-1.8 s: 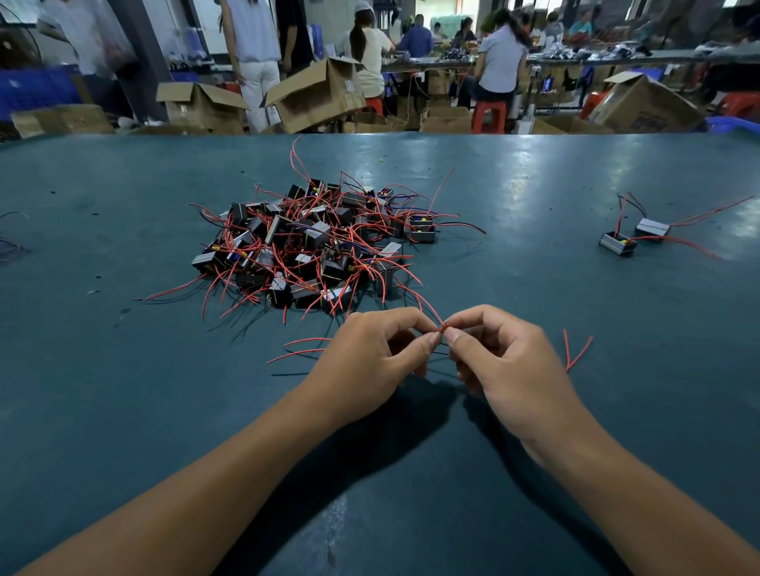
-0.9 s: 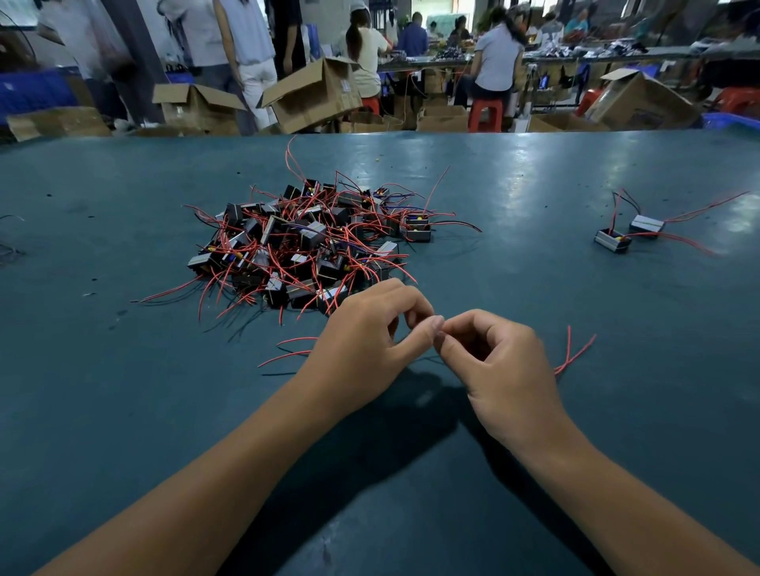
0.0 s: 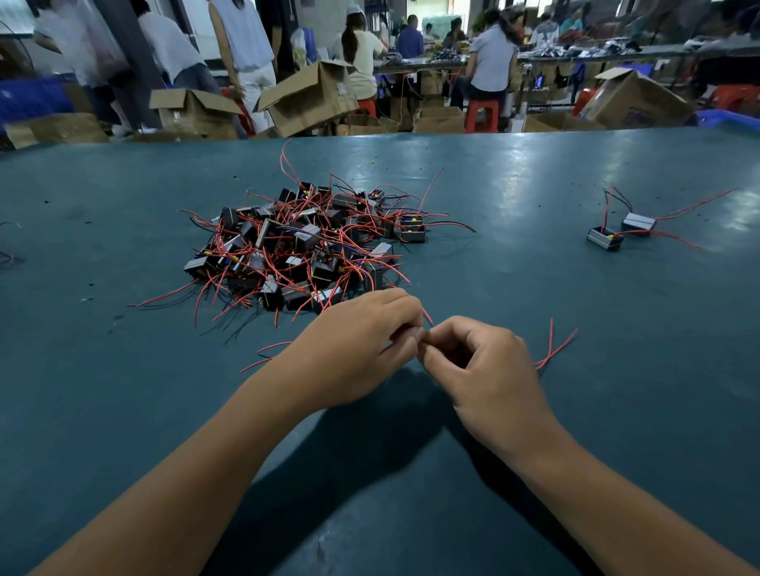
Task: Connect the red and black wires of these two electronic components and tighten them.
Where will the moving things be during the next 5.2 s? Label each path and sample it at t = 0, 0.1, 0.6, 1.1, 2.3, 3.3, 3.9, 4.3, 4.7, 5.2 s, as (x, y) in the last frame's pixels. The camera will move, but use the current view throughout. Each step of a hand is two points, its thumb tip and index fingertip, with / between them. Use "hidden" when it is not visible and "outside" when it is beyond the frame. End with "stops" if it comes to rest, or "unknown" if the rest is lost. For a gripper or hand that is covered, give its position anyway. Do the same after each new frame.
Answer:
left hand: (418, 328)/(407, 337) (420, 328)/(408, 341) (413, 329)/(402, 343) (413, 336)/(401, 356) (420, 347)/(423, 341) (411, 342)/(398, 359) (412, 345)/(415, 340) (410, 344)/(415, 341) (413, 344)/(412, 343) (418, 344)/(407, 351)
right hand: (416, 342)/(420, 355) (416, 343)/(419, 357) (417, 347)/(416, 354) (418, 352)/(419, 357) stops

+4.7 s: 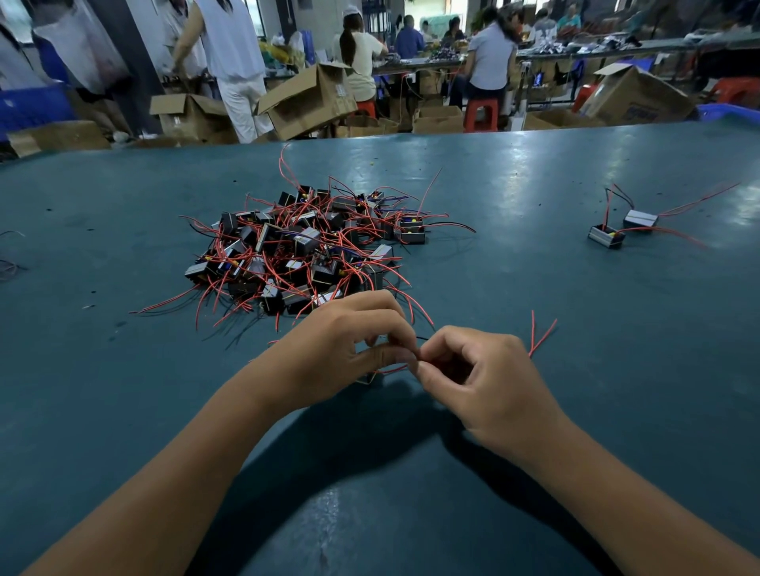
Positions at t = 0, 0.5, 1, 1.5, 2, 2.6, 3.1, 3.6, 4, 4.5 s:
black component with red and black wires: (365, 378) (366, 373) (367, 374) (368, 377) (372, 380) (374, 383) stops
black component with red and black wires: (465, 373) (464, 373) (468, 373) (471, 373) (477, 378) (476, 385) (476, 388) (476, 387) (485, 384) (496, 365)
left hand: (413, 347)/(411, 346) (418, 347)/(406, 354) (420, 341)/(412, 350) (419, 341)/(415, 347) (425, 346)/(420, 355) (432, 358)/(422, 367) (430, 364)/(427, 372) (432, 351)/(431, 367) (423, 343)/(420, 357) (412, 362)/(415, 353)
right hand: (413, 365)/(419, 373) (417, 361)/(421, 367) (422, 359)/(425, 367) (424, 352)/(430, 361) (428, 317)/(435, 355) (430, 345)/(437, 379) (433, 350)/(439, 381) (432, 354)/(431, 375) (440, 340)/(444, 360) (451, 357)/(451, 353)

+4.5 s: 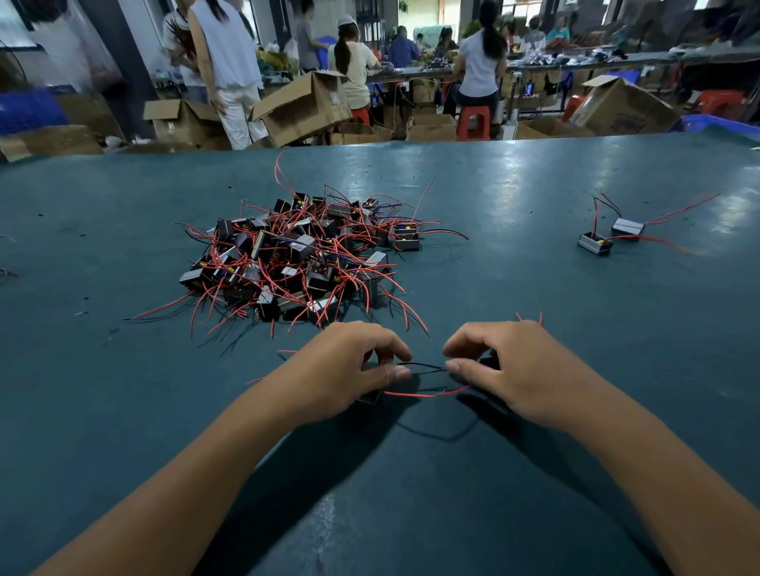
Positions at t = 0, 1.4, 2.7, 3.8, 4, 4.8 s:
black component with red and black wires: (369, 392) (380, 379) (393, 390) stops
black component with red and black wires: (489, 371) (476, 375) (478, 380) (471, 376) (471, 375) (463, 379)
left hand: (408, 368)/(411, 359) (413, 333)/(410, 348) (423, 338)/(422, 349) (425, 337)/(413, 344) (422, 339)/(412, 348) (412, 331)/(397, 357)
right hand: (446, 362)/(446, 358) (438, 332)/(428, 336) (425, 328)/(427, 336) (427, 358)/(420, 362) (424, 356)/(417, 359) (418, 353)/(416, 362)

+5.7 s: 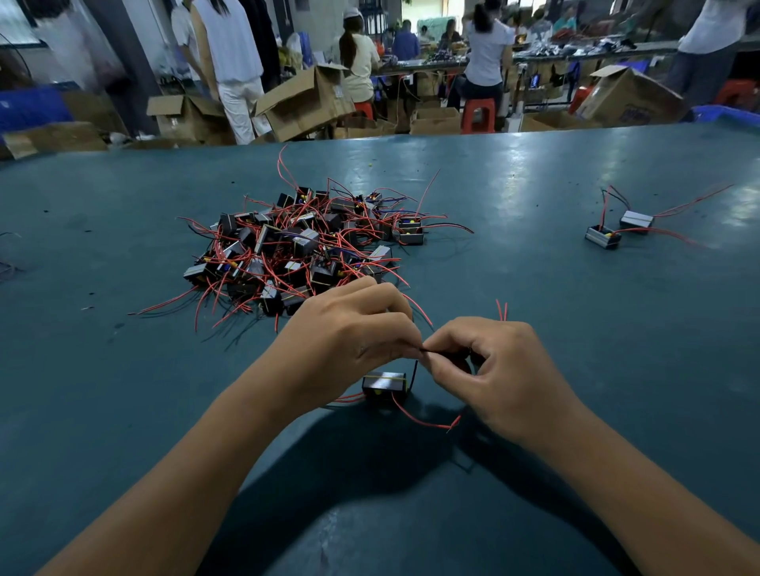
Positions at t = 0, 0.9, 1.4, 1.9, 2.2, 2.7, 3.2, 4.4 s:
black component with red and black wires: (477, 371) (486, 390) (488, 388) (492, 388) (494, 393) (487, 396) (480, 390) (490, 381)
left hand: (422, 339)/(415, 338) (430, 335)/(422, 356) (420, 350)/(431, 340) (415, 339)/(415, 345) (417, 343)/(416, 345) (415, 342)/(412, 353) (418, 344)/(413, 355) (387, 376)/(389, 365)
right hand: (427, 356)/(424, 362) (425, 353)/(429, 364) (426, 360)/(432, 370) (422, 366)/(426, 375) (417, 366)/(424, 375) (426, 360)/(430, 372) (424, 353)/(428, 364) (485, 399)/(466, 370)

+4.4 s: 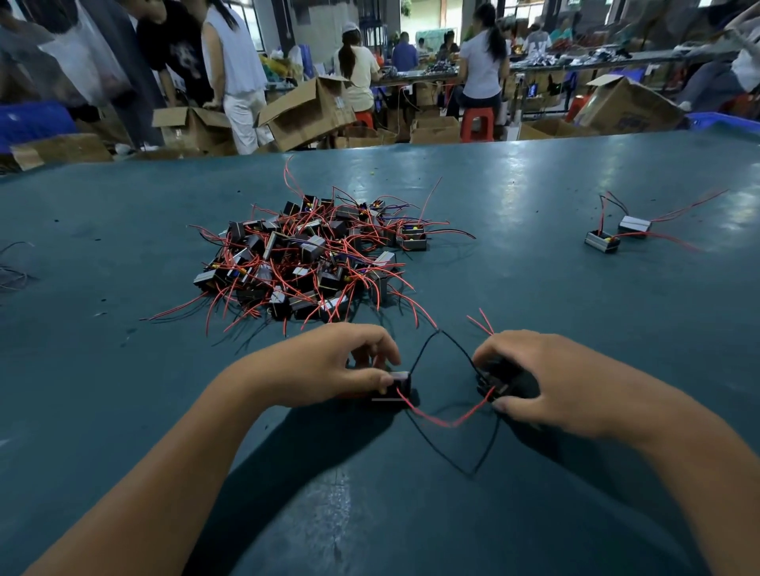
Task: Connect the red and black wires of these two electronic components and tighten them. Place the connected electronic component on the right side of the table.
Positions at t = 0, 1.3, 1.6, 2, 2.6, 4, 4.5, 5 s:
black component with red and black wires: (392, 387) (419, 370) (421, 363) (424, 347) (435, 373) (619, 227) stops
black component with red and black wires: (495, 381) (460, 370) (461, 363) (459, 350) (474, 367) (611, 220) stops
black component with grey side and wires: (385, 261) (385, 261) (385, 261) (385, 261) (385, 261) (385, 261) (394, 277) (399, 277)
left hand: (395, 377)/(397, 366) (427, 363)/(413, 370) (429, 355)/(423, 368) (425, 344)/(421, 347) (415, 356)/(426, 367) (418, 351)/(424, 351) stops
right hand: (491, 399)/(472, 370) (452, 371)/(461, 371) (452, 362)/(460, 362) (449, 349)/(459, 346) (451, 346)/(468, 341) (421, 251)/(400, 238) (410, 279)/(399, 265) (399, 248)/(409, 224)

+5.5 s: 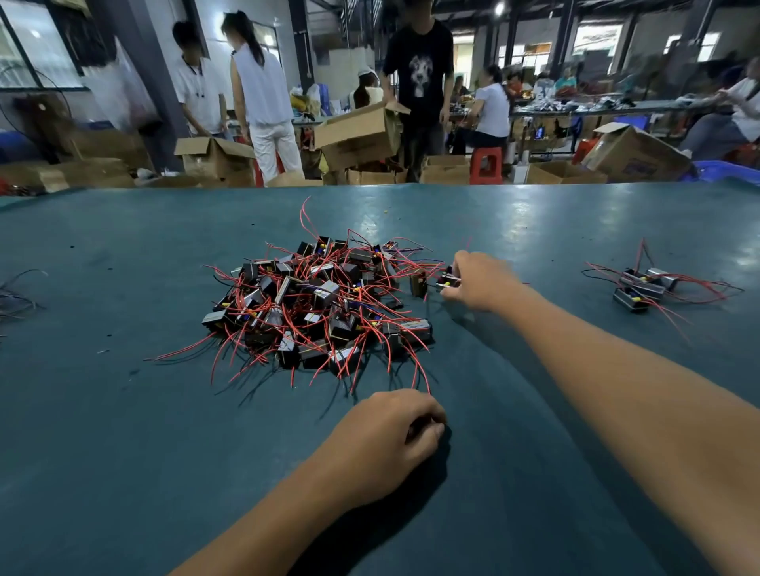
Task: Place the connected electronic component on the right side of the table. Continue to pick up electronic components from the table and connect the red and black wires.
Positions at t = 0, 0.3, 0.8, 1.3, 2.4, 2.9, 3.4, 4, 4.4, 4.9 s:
black component with red and black wires: (449, 283) (499, 318) (496, 468) (478, 452) (380, 422) (392, 422) (413, 432) (422, 442) (425, 463) (423, 463)
black component with red and black wires: (452, 272) (509, 305) (494, 437) (514, 436) (535, 452) (539, 480) (540, 483) (554, 467) stops
black component with red and black wires: (418, 284) (468, 312) stops
left hand: (441, 420)/(446, 418) (432, 412)/(442, 380) (473, 473)/(470, 399) (449, 407)/(456, 424) (408, 420)/(394, 397) (443, 424)/(440, 393) (453, 418)/(436, 426) (463, 421)/(466, 433) (496, 458)/(480, 426) (478, 437)/(473, 435)
right hand: (442, 287)/(459, 271) (491, 325)/(515, 308) (478, 476)/(477, 392) (529, 420)/(510, 402) (522, 452)/(505, 437) (514, 502)/(507, 476) (495, 474)/(496, 472) (509, 436)/(511, 444) (496, 444)/(500, 454) (492, 447)/(499, 461)

